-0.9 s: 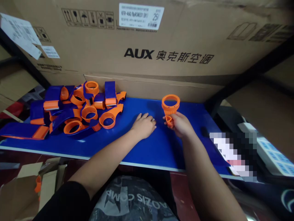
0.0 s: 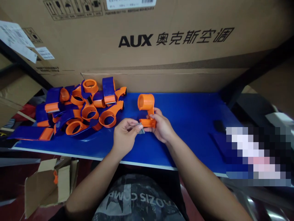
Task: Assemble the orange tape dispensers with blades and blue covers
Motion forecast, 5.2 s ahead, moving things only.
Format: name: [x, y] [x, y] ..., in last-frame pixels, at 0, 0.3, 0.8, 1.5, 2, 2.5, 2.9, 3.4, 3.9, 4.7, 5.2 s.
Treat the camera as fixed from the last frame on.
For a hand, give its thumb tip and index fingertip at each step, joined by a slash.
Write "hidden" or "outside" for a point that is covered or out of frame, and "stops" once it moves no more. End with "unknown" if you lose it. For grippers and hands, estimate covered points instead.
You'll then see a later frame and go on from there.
orange tape dispenser body: [147, 110] [145, 112] [142, 113] [143, 115] [139, 115] [136, 114] [136, 114] [150, 102] [148, 104] [139, 110] [138, 109]
small metal blade: [142, 129] [137, 126] [144, 131] hidden hidden hidden hidden [151, 118] [149, 121] [146, 125] [144, 127]
small black roller: [219, 126] [219, 126] [219, 126] [219, 126] hidden hidden hidden hidden [139, 129] [138, 127] [138, 123]
left hand: [141, 124]/[137, 121] [136, 123]/[137, 120] [141, 132]/[145, 133] [145, 131]/[139, 116] [141, 131]/[143, 127] [139, 129]/[141, 126] [139, 129]/[141, 125] [148, 121]/[148, 113] [139, 132]/[138, 123] [139, 130]/[140, 122] [139, 123]/[135, 118]
right hand: [150, 115]/[150, 109] [147, 116]/[146, 111] [145, 119]/[144, 113] [145, 118]/[146, 115] [174, 109]/[182, 108] unknown

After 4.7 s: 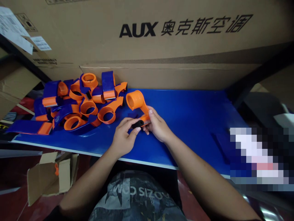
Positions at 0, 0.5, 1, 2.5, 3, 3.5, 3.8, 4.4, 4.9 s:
orange tape dispenser body: [139, 106] [139, 105] [139, 104] [149, 103] [148, 106] [145, 106] [147, 105] [150, 104] [151, 105]
blue dispenser cover: [132, 115] hidden hidden [134, 119] [137, 122] [138, 125] [139, 123] [143, 120] [143, 118]
small metal blade: [146, 122] [144, 124] hidden [148, 124] [146, 128] [146, 130] [146, 129] [145, 125] [148, 125]
small black roller: [138, 124] [138, 120] [144, 122] [149, 120] [147, 124] [146, 126] [147, 125] [146, 123] [149, 123]
left hand: [138, 127]/[140, 119] [139, 120]/[135, 114] [143, 124]/[144, 121] [137, 125]/[134, 115] [141, 128]/[139, 117] [141, 131]/[141, 117] [143, 130]/[142, 115] [149, 126]/[139, 112] [145, 125]/[143, 112]
right hand: [148, 108]/[142, 105] [148, 108]/[142, 106] [147, 111]/[142, 109] [151, 110]/[147, 109] [148, 116]/[146, 112] [146, 116]/[146, 113] [147, 115]/[147, 113] [147, 112]/[150, 115] [148, 112]/[150, 114]

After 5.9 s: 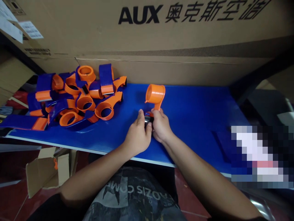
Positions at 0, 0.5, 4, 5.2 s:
orange tape dispenser body: [155, 99] [154, 99] [147, 98] [147, 101]
blue dispenser cover: [147, 115] [143, 115] [141, 118] [141, 110]
left hand: [149, 124]/[143, 108] [142, 116]/[136, 106] [134, 107]/[130, 104] [146, 100]/[140, 96]
right hand: [152, 109]/[153, 110] [149, 108]/[152, 110] [145, 108]/[145, 106] [148, 109]/[143, 111]

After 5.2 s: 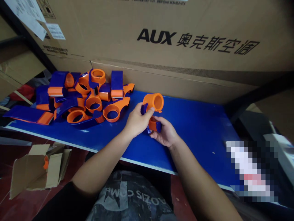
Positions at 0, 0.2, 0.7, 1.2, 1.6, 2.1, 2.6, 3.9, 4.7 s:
orange tape dispenser body: [154, 109] [158, 109] [160, 110] [160, 108] stops
blue dispenser cover: [147, 117] [141, 114] [142, 115] [140, 112] [144, 108] [145, 104] [145, 103] [146, 106] [149, 107]
left hand: [154, 108]/[148, 103] [143, 96]/[138, 93] [135, 97]/[135, 94] [141, 98]/[136, 93] [150, 99]/[139, 93] [152, 97]/[142, 91] [151, 97]/[141, 92] [153, 112]/[143, 96] [157, 117]/[157, 104]
right hand: [154, 116]/[149, 118] [161, 110]/[149, 114] [163, 113]/[151, 114] [159, 113]/[152, 114] [156, 114]/[154, 115] [157, 112]/[154, 115] [158, 111]/[154, 116] [158, 113]/[156, 116] [160, 114]/[157, 118]

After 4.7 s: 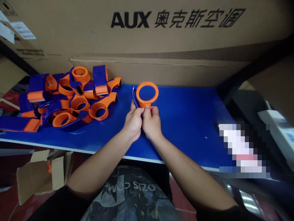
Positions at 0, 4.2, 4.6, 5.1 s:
blue dispenser cover: [136, 100] [131, 105] [131, 103] [140, 95]
left hand: [144, 109]/[143, 96] [138, 114]/[142, 106] [138, 113]/[140, 100] [139, 108]/[138, 106]
right hand: [147, 105]/[146, 110] [151, 100]/[139, 111] [140, 107]/[139, 110] [151, 99]/[139, 107]

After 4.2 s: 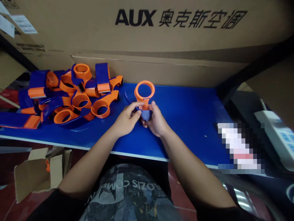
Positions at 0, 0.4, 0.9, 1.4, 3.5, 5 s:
orange tape dispenser body: [145, 97] [144, 96] [149, 100] [146, 101] [133, 88] [133, 85]
blue dispenser cover: [134, 103] [133, 101] [142, 93] [138, 98] [129, 94] [126, 88]
left hand: [140, 112]/[144, 104] [140, 111]/[142, 98] [141, 106]/[140, 104] [141, 108]/[135, 112] [134, 91]/[128, 89] [132, 100]/[133, 87]
right hand: [154, 98]/[141, 109] [143, 105]/[141, 108] [154, 97]/[141, 105] [150, 100]/[140, 111] [149, 100]/[148, 97] [143, 105]/[145, 100]

